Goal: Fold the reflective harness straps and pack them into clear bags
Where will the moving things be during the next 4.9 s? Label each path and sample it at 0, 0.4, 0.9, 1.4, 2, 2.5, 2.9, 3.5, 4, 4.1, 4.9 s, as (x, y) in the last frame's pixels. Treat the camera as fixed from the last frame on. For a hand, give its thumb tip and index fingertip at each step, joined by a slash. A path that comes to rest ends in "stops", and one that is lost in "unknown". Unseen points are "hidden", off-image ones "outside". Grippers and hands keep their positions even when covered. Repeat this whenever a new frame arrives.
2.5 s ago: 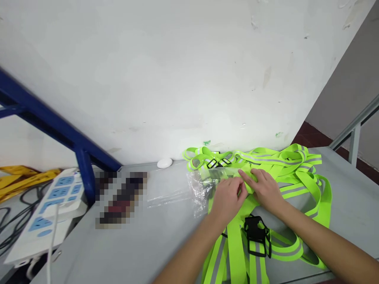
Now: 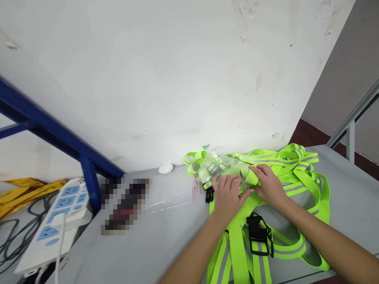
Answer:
clear zip bag: (221, 168) (219, 171) (227, 169) (245, 151) (243, 151) (242, 152) (240, 156) (241, 153) (234, 156) (233, 155) (241, 156)
folded neon green reflective harness: (245, 176) (241, 176) (246, 174) (254, 186) (252, 189) (250, 188) (247, 191) (248, 189) (245, 187) (247, 187) (251, 181)
left hand: (248, 187)/(242, 185) (240, 184)/(240, 188) (251, 197)/(252, 194) (238, 180)/(237, 174) unknown
right hand: (259, 183)/(249, 168) (257, 184)/(242, 168) (258, 178)/(250, 163) (253, 183)/(248, 177) (251, 180)/(247, 179) (248, 180)/(244, 178) (247, 183)/(243, 177) (243, 194)/(240, 181) (245, 188)/(241, 182) (245, 188)/(241, 182) (250, 179)/(249, 167)

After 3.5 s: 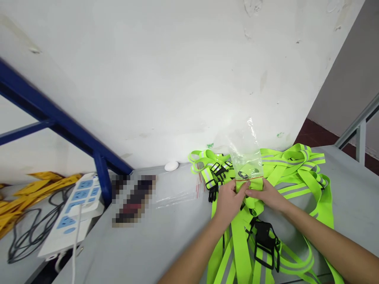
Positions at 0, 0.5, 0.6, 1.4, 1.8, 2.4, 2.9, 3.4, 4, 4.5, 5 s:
clear zip bag: (244, 151) (238, 155) (237, 154) (244, 155) (239, 159) (236, 161) (234, 157) (228, 156) (218, 164) (226, 162) (230, 165)
folded neon green reflective harness: (250, 188) (248, 186) (250, 186) (254, 180) (252, 182) (250, 184) (252, 181) (245, 179) stops
left hand: (249, 182)/(245, 193) (241, 184)/(233, 185) (239, 183)/(235, 187) (240, 181)/(238, 189) (242, 179)/(238, 190) (239, 176)/(238, 185) (246, 180)/(242, 190) (237, 176)/(238, 185) (240, 179)/(240, 193) (243, 181)/(241, 192) (248, 187)/(244, 190)
right hand: (246, 192)/(243, 180) (248, 187)/(244, 181) (248, 187)/(244, 181) (253, 178)/(252, 166) (250, 181)/(248, 172) (251, 177)/(250, 175) (255, 173)/(261, 172) (246, 192)/(247, 174) (250, 188)/(246, 174) (251, 184)/(247, 178) (247, 185)/(245, 178)

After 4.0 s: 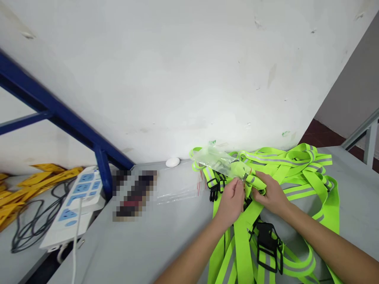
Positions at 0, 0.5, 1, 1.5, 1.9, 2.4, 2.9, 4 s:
clear zip bag: (220, 162) (229, 161) (233, 163) (234, 155) (232, 159) (230, 160) (234, 162) (232, 164)
left hand: (244, 178)/(243, 193) (247, 181)/(243, 192) (251, 187)/(247, 190) (238, 183)/(234, 181) (239, 181)/(239, 184) (245, 186)/(245, 194) (245, 186)/(244, 196) (244, 182)/(246, 184)
right hand: (253, 188)/(248, 173) (254, 184)/(250, 177) (250, 185)/(248, 177) (260, 175)/(252, 180) (257, 177)/(253, 180) (250, 183)/(249, 171) (251, 183)/(250, 171) (258, 186)/(246, 179)

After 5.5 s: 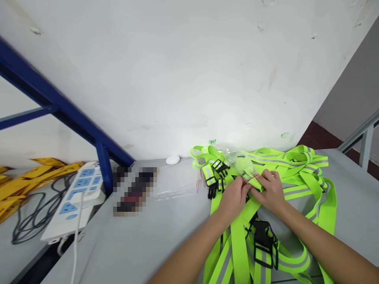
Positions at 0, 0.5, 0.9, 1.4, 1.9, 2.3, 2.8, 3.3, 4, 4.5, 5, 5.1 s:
clear zip bag: (236, 162) (245, 161) (244, 162) (239, 163) (239, 166) (239, 162) (244, 163) (242, 164) (235, 166) (230, 166) (232, 163) (232, 163)
folded neon green reflective harness: (247, 172) (250, 167) (250, 168) (246, 170) (247, 175) (247, 170) (250, 172) (246, 169) (239, 170) (232, 173) stops
left hand: (248, 184)/(246, 190) (253, 189)/(252, 197) (248, 178)/(248, 191) (244, 180)/(245, 195) (244, 180)/(245, 194) (246, 179)/(247, 193) (248, 186)/(245, 186) (242, 184)/(241, 193) (244, 186)/(241, 196) (220, 177)/(221, 169) (240, 191)/(242, 178) (245, 198)/(242, 178)
right hand: (251, 183)/(251, 177) (251, 178)/(251, 168) (255, 179)/(251, 170) (251, 180)/(249, 170) (254, 188)/(250, 176) (251, 181)/(249, 172) (252, 183)/(251, 177) (251, 183)/(248, 173) (247, 180)/(245, 178) (248, 182)/(246, 181) (246, 185)/(242, 181) (246, 185)/(242, 182)

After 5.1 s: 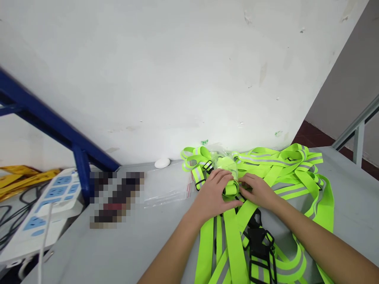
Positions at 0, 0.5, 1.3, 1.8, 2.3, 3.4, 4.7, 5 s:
clear zip bag: (225, 164) (225, 165) (229, 167) (236, 171) (239, 167) (236, 172) (238, 174) (235, 171)
folded neon green reflective harness: (227, 174) (228, 175) (231, 173) (235, 172) (239, 167) (236, 171) stops
left hand: (239, 201)/(236, 180) (236, 197)/(233, 181) (238, 189)/(234, 181) (233, 183)/(225, 189) (234, 187)/(232, 191) (236, 187)/(243, 177) (234, 187)/(237, 179) (232, 194)/(240, 185)
right hand: (240, 187)/(237, 184) (240, 189)/(237, 185) (244, 187)/(247, 194) (240, 206)/(243, 211) (250, 182)/(253, 171) (239, 202)/(246, 200) (248, 197)/(247, 195) (241, 197)/(239, 197)

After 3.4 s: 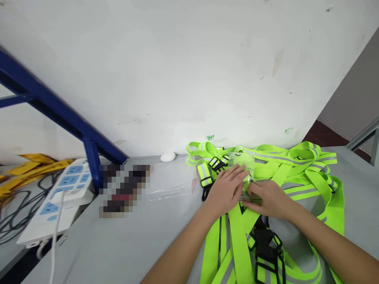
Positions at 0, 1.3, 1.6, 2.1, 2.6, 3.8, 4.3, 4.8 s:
clear zip bag: (243, 170) (244, 171) (241, 168) (241, 168) (244, 167) (248, 187) (249, 182) (250, 184)
folded neon green reflective harness: (243, 168) (244, 169) (242, 168) (241, 168) (244, 167) (248, 189) (251, 184) (250, 187)
left hand: (242, 185)/(250, 175) (240, 185)/(243, 176) (239, 191)/(247, 183) (242, 188)/(246, 186) (243, 185)/(246, 184) (222, 185)/(226, 185) (231, 188)/(234, 188) (241, 180)/(247, 179)
right hand: (245, 200)/(252, 199) (254, 196)/(253, 194) (247, 195)/(245, 195) (252, 189)/(247, 190) (252, 186)/(248, 187) (273, 187)/(274, 183) (251, 190)/(253, 188) (255, 179)/(254, 176)

